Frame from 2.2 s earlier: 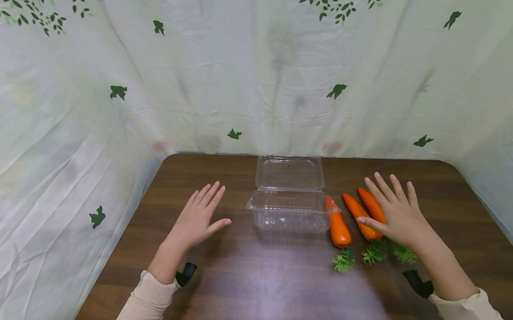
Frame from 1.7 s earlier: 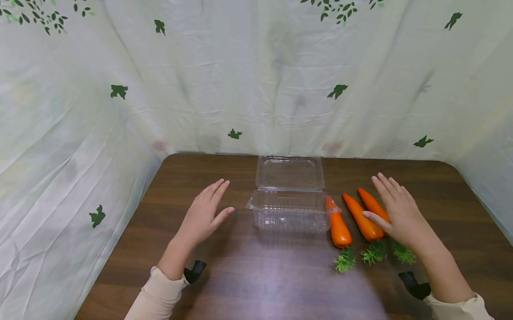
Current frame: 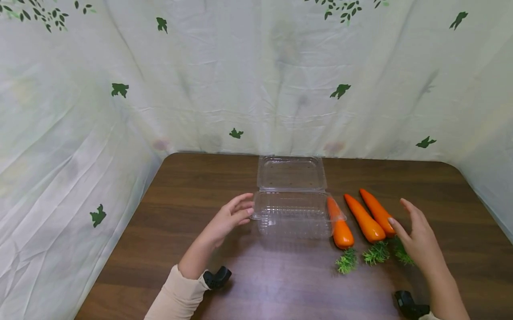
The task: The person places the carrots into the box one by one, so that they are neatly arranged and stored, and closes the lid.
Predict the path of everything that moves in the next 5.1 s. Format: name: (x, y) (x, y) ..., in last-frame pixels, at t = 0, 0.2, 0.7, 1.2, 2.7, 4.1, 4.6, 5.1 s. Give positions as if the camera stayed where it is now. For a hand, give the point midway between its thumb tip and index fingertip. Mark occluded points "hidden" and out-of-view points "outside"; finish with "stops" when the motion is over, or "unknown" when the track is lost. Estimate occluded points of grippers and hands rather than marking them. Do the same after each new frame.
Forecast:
orange carrot with green leaves: (379, 214) (379, 214) (379, 214) (381, 213) (390, 205) (370, 196) (356, 194) (335, 193)
left hand: (245, 202) (245, 206) (245, 212) (244, 220) (245, 229) stops
right hand: (388, 208) (387, 210) (385, 214) (384, 217) (394, 216) (378, 206) (366, 202) (347, 197)

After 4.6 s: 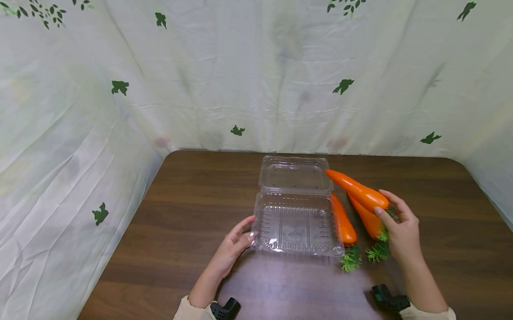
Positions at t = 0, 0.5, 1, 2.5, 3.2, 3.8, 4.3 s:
orange carrot with green leaves: (360, 192) (338, 191) (317, 196) (292, 206) stops
right hand: (370, 200) (350, 195) (330, 197) (299, 203) stops

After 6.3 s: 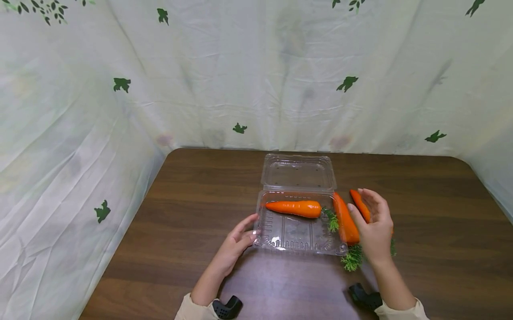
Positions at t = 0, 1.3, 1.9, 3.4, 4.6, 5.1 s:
orange carrot with green leaves: (365, 211) (365, 211) (372, 215) (380, 209) (337, 202) (316, 204)
right hand: (349, 198) (379, 218) (375, 222) (386, 217) (349, 209) (326, 205)

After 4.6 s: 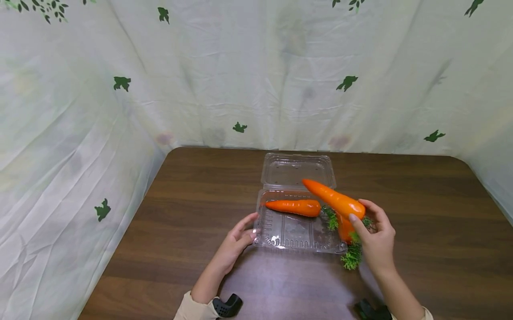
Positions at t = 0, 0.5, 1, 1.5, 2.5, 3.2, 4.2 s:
orange carrot with green leaves: (337, 201) (316, 202) (301, 208) (297, 213) (296, 212) (296, 215) (299, 220)
right hand: (349, 208) (325, 204) (309, 205) (301, 207) (299, 207) (303, 210) (317, 197)

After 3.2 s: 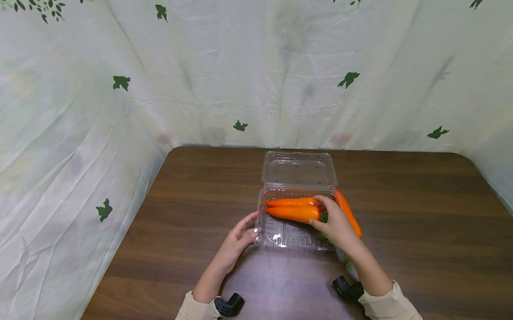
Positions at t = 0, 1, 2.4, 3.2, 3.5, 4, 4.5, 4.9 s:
orange carrot with green leaves: (350, 214) (350, 214) (350, 214) (347, 216) (347, 216) (352, 213) (359, 208) (363, 206)
right hand: (304, 209) (318, 196) (356, 217) (348, 225) (346, 226) (351, 223) (358, 221) (362, 217)

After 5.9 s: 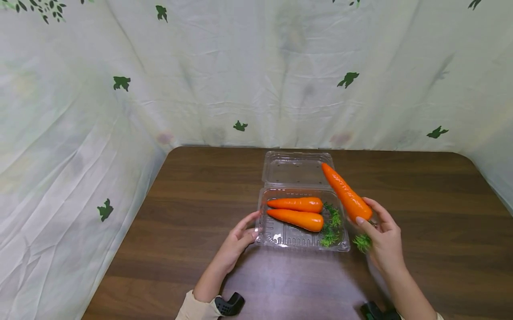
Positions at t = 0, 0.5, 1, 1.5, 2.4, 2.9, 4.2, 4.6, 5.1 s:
orange carrot with green leaves: (348, 196) (331, 193) (317, 194) (304, 200) (299, 219) (297, 225) (299, 231) stops
left hand: (251, 222) (251, 223) (251, 223) (251, 223) (251, 223) (251, 223) (251, 221) (239, 210) (225, 186)
right hand: (352, 208) (339, 204) (327, 199) (314, 203) (306, 216) (302, 222) (321, 202) (342, 187) (360, 178)

